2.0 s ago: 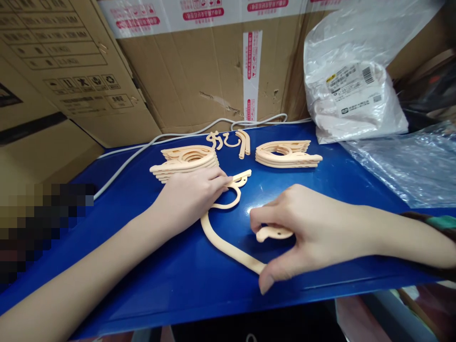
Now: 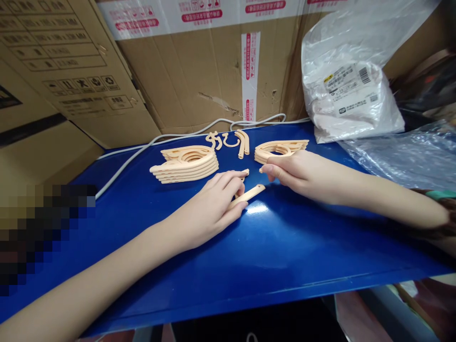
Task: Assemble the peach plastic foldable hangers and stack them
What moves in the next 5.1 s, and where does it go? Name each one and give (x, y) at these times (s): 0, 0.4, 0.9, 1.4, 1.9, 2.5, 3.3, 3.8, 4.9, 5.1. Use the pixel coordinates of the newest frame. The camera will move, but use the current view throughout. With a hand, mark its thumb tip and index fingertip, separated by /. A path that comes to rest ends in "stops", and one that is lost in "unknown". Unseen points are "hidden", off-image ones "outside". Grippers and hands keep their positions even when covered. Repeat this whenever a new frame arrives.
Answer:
left hand: (246, 201)/(245, 203) (245, 196)/(244, 200) (244, 194)/(244, 196) (244, 196)/(251, 192) (243, 194)/(251, 193) (243, 197)/(250, 194) (243, 197)/(250, 194) (243, 198)/(250, 195) (244, 201)/(256, 192) (244, 200)/(256, 190)
right hand: (262, 169)/(274, 183) (261, 175)/(271, 192) (260, 172)/(269, 189) (255, 185)/(267, 192) (257, 184)/(268, 189) (258, 187)/(270, 190) (256, 188)/(269, 194) (259, 188)/(268, 190) (257, 195)/(266, 197) (256, 194)/(265, 194)

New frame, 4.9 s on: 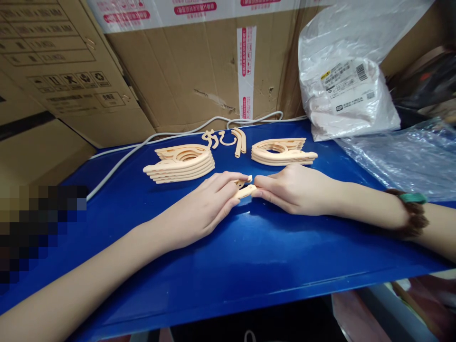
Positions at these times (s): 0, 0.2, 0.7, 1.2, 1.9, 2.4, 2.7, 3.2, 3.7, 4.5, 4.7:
peach foldable hanger: (244, 191) (243, 188) (242, 185) (242, 187) (243, 188) (247, 192) (248, 194) (248, 200) (250, 206) (249, 209) (249, 213)
small peach hanger clip: hidden hidden hidden hidden hidden (263, 188) (269, 191) (272, 198) (274, 204) (275, 209) (276, 213)
left hand: (239, 200)/(252, 191) (240, 199)/(252, 189) (238, 195)/(249, 190) (241, 196)/(250, 189) (240, 197)/(253, 190) (241, 201)/(256, 191) (241, 204)/(257, 195) (245, 210)/(259, 205) (246, 216)/(260, 215) (245, 218)/(254, 223) (246, 220)/(247, 225)
right hand: (253, 194)/(263, 196) (253, 193)/(262, 193) (249, 187)/(262, 193) (250, 186)/(263, 194) (254, 192)/(261, 187) (256, 197)/(266, 192) (256, 200)/(270, 197) (258, 207)/(277, 203) (261, 214)/(282, 210) (259, 217)/(281, 212) (261, 220)/(279, 215)

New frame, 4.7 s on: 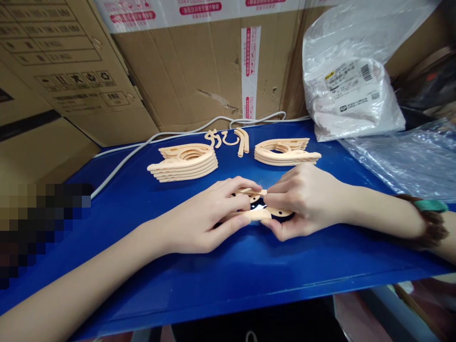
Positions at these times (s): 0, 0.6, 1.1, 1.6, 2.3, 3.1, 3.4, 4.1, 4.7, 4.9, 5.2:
peach foldable hanger: (253, 213) (240, 216) (235, 219) (230, 213) (230, 207) (227, 204) (228, 204) (232, 204) (234, 200) stops
small peach hanger clip: (280, 213) (292, 192) (304, 171) (284, 175) (265, 175) hidden hidden hidden hidden hidden hidden
left hand: (250, 219)/(251, 224) (248, 212)/(244, 213) (246, 207)/(253, 193) (242, 195)/(240, 185) (237, 184)/(233, 179) (235, 181)/(231, 177) (235, 183)/(231, 177) (237, 188)/(231, 180) (237, 190)/(233, 181) (234, 186)/(232, 182) (234, 186)/(233, 183)
right hand: (265, 220)/(283, 215) (282, 231)/(295, 233) (268, 278)/(300, 239) (267, 285)/(296, 240) (261, 264)/(262, 219) (256, 252)/(254, 234) (255, 251)/(250, 227) (253, 224)/(252, 216) (254, 213)/(260, 207) (254, 212)/(256, 205) (259, 200)/(253, 202)

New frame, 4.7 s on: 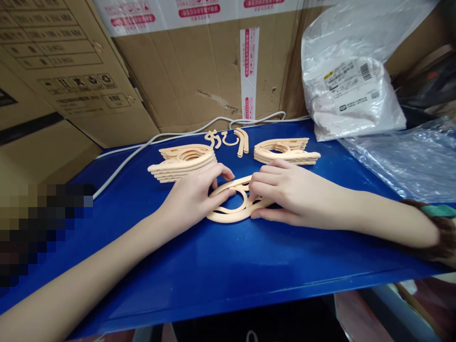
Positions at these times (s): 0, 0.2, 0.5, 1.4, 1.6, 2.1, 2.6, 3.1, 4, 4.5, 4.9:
peach foldable hanger: (234, 200) (233, 201) (233, 198) (250, 214) (252, 214) (252, 212) (255, 203) (262, 216) (259, 191) (283, 153) (285, 138)
left hand: (236, 191)/(232, 182) (234, 186)/(232, 182) (234, 186)/(232, 183) (227, 199)/(248, 179) (230, 205)/(250, 174) (230, 212)/(250, 178) (241, 216)/(242, 178) (246, 209)/(253, 174) (239, 192)/(248, 184) (236, 190)/(248, 179) (236, 190)/(248, 180)
right hand: (253, 213)/(259, 207) (253, 212)/(255, 205) (258, 200)/(253, 202) (251, 208)/(244, 184) (251, 218)/(245, 187) (262, 249)/(239, 187) (275, 220)/(242, 192) (265, 181)/(258, 175) (262, 211)/(250, 171) (294, 172)/(275, 134) (290, 149)/(284, 119)

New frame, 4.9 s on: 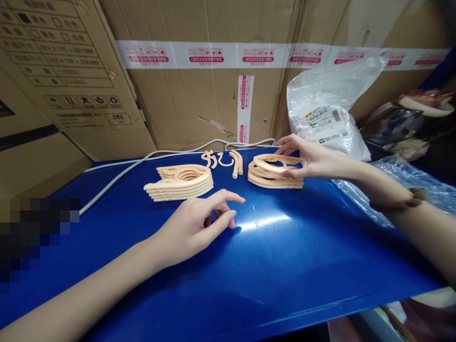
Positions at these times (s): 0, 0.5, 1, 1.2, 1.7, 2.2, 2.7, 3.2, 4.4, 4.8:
peach foldable hanger: (276, 165) (273, 167) (272, 166) (272, 166) (272, 166) (272, 166) (273, 163) (267, 175) (275, 161) (272, 166)
peach foldable hanger: (275, 174) (275, 174) (275, 174) (275, 174) (275, 174) (275, 174) (263, 171) (250, 193) (249, 212) (246, 219)
left hand: (233, 213)/(244, 204) (234, 214)/(243, 206) (234, 214)/(244, 205) (234, 216)/(245, 206) (234, 215)/(244, 206) (235, 216)/(245, 206) (234, 217)/(246, 207) (230, 209)/(240, 195) (244, 227)/(247, 200) (246, 242)/(248, 215)
right hand: (280, 175)/(275, 148) (277, 178)/(270, 154) (274, 177)/(268, 155) (274, 179)/(267, 154) (273, 181)/(267, 156) (271, 179)/(265, 159) (274, 177)/(267, 159) (272, 192)/(255, 167) (273, 177)/(270, 159) (275, 180)/(267, 158)

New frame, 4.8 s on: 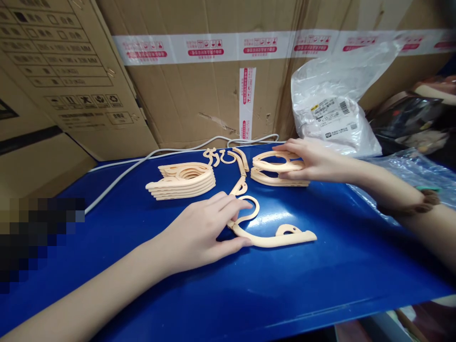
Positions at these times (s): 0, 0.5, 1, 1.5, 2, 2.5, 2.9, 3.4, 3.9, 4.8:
peach foldable hanger: (276, 162) (277, 194) (276, 200) (278, 203) (266, 223) (263, 214) (253, 198) (277, 147) (276, 170) (276, 170)
peach foldable hanger: (249, 219) (250, 224) (250, 225) (250, 227) (248, 237) stops
left hand: (249, 241)/(251, 214) (253, 252)/(250, 222) (252, 251)/(250, 223) (252, 257)/(248, 229) (248, 237)/(250, 203) (250, 237)/(249, 217) (242, 219)/(239, 203) (240, 214)/(228, 159) (244, 221)/(243, 183) (252, 264)/(256, 215)
right hand: (279, 177)/(271, 154) (271, 174)/(267, 157) (267, 201)/(256, 174) (270, 184)/(264, 183) (260, 203)/(254, 202) (260, 203)/(251, 194) (260, 222)/(240, 176) (279, 167)/(277, 120) (277, 184)/(270, 153) (278, 184)/(267, 154)

